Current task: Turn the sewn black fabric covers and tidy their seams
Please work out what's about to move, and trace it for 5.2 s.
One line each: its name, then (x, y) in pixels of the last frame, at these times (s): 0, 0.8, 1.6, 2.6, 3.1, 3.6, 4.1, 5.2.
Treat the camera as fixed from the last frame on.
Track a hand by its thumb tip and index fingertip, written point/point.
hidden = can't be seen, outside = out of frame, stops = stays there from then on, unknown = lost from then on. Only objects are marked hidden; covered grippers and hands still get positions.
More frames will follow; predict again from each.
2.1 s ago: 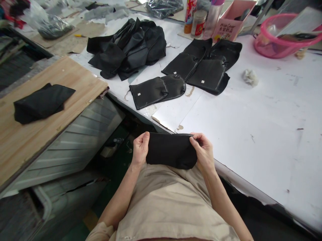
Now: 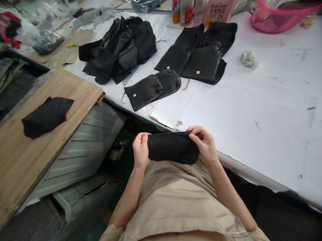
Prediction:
black sewn fabric cover: (173, 147) (171, 149) (173, 153) (177, 155) (174, 154) (176, 156) (179, 157) (179, 157)
left hand: (145, 134)/(150, 136) (146, 135)/(149, 137) (169, 139)/(167, 142) (173, 142)/(171, 142) (174, 136)/(174, 143) (178, 139)/(176, 143) (180, 143)/(176, 147) (182, 145)/(179, 144)
right hand: (189, 135)/(191, 137) (187, 135)/(190, 138) (185, 138)/(193, 137) (180, 139)/(183, 143) (176, 145)/(182, 146) (177, 146)/(181, 147) (181, 141)/(183, 138) (185, 142)/(187, 144)

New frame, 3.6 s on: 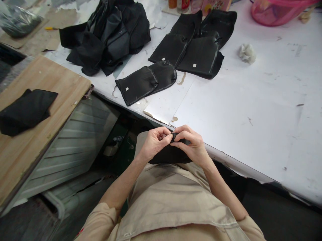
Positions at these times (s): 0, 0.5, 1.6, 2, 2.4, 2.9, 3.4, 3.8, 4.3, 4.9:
black sewn fabric cover: (170, 153) (173, 154) (174, 154) (173, 154) (172, 153) (165, 148) (164, 146) (166, 146) (166, 147) (166, 150)
left hand: (173, 135)/(170, 139) (174, 139)/(170, 143) (177, 142)/(174, 141) (176, 142)/(172, 143) (175, 146)/(163, 147) (158, 133)/(151, 141) (153, 131)/(149, 140) (152, 131)/(151, 139) (148, 131)/(150, 135) (166, 137)/(162, 140)
right hand: (172, 143)/(176, 144) (176, 138)/(178, 134) (180, 139)/(181, 140) (179, 139)/(181, 141) (173, 140)/(178, 142) (180, 141)/(183, 143) (181, 139)/(186, 143) (181, 136)/(187, 140) (177, 134)/(185, 137) (170, 142)/(178, 141)

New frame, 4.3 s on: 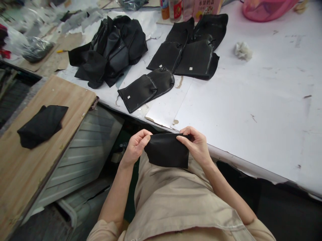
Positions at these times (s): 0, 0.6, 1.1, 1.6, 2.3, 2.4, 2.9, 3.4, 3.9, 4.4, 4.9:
black sewn fabric cover: (168, 150) (168, 153) (170, 153) (170, 154) (171, 157) (172, 156) (174, 158) (173, 157) stops
left hand: (150, 136)/(151, 139) (168, 141)/(164, 144) (164, 142)/(159, 146) (169, 135)/(168, 142) (172, 141)/(169, 144) (171, 142)/(168, 144) (173, 144)/(170, 146) (173, 142)/(170, 145) (175, 145)/(170, 146) (172, 149)/(168, 149) (173, 150)/(168, 146)
right hand: (178, 137)/(185, 139) (171, 145)/(179, 144) (173, 144)/(180, 143) (171, 146)/(177, 146) (170, 147)/(176, 145) (172, 143)/(176, 141) (175, 144)/(177, 140) (174, 147)/(177, 146) (174, 142)/(177, 144) (172, 145)/(176, 147) (177, 143)/(181, 145)

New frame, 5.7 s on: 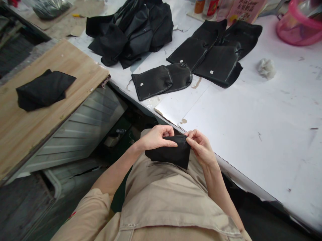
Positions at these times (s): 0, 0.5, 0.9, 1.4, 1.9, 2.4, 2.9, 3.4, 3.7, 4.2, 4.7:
black sewn fabric cover: (171, 152) (175, 152) (167, 146) (168, 146) (169, 147) (170, 148) (173, 144) (176, 147) (178, 146) (180, 149) (188, 142)
left hand: (178, 145)/(170, 140) (182, 140)/(171, 141) (164, 127)/(158, 132) (167, 131)/(161, 137) (170, 133)/(166, 139) (173, 137)/(168, 139) (158, 125)/(150, 131) (156, 129)/(149, 136) (156, 128)/(150, 136) (193, 140)/(183, 144) (169, 134)/(168, 139)
right hand: (187, 138)/(190, 141) (179, 138)/(183, 141) (182, 148)/(187, 150) (177, 145)/(181, 146) (175, 140)/(178, 143) (174, 136)/(176, 141) (196, 140)/(196, 142) (205, 134)/(202, 142) (208, 133)/(205, 143) (194, 134)/(200, 148) (221, 134)/(213, 139)

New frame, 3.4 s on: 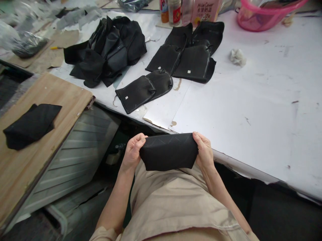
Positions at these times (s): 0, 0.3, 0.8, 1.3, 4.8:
black sewn fabric cover: (169, 151) (171, 150) (170, 154) (175, 145) hidden
left hand: (145, 139)/(140, 147) (145, 137)/(142, 146) (181, 142)/(174, 147) (158, 141)/(159, 145) (194, 149)/(191, 140)
right hand: (193, 132)/(193, 141) (195, 130)/(195, 141) (181, 135)/(190, 147) (208, 128)/(203, 135) (246, 129)/(239, 121)

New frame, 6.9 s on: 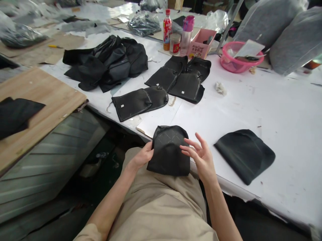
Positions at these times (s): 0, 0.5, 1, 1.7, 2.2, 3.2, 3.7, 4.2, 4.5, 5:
black fabric cover with white sticker: (170, 151) (167, 161) (164, 158) (161, 158) (162, 162) (160, 161) (160, 160) (161, 159) (164, 161) (161, 167)
left hand: (162, 150)/(164, 146) (165, 157)/(169, 153) (145, 154)/(157, 147) (142, 148)/(146, 148) unknown
right hand: (190, 148)/(196, 134) (174, 142)/(172, 140) (180, 139)/(181, 140) (180, 144)/(182, 144) (182, 144)/(184, 148) (181, 144)/(183, 148) (180, 143)/(182, 148) (179, 143)/(181, 147) (168, 147)/(172, 150) (164, 156)/(170, 155)

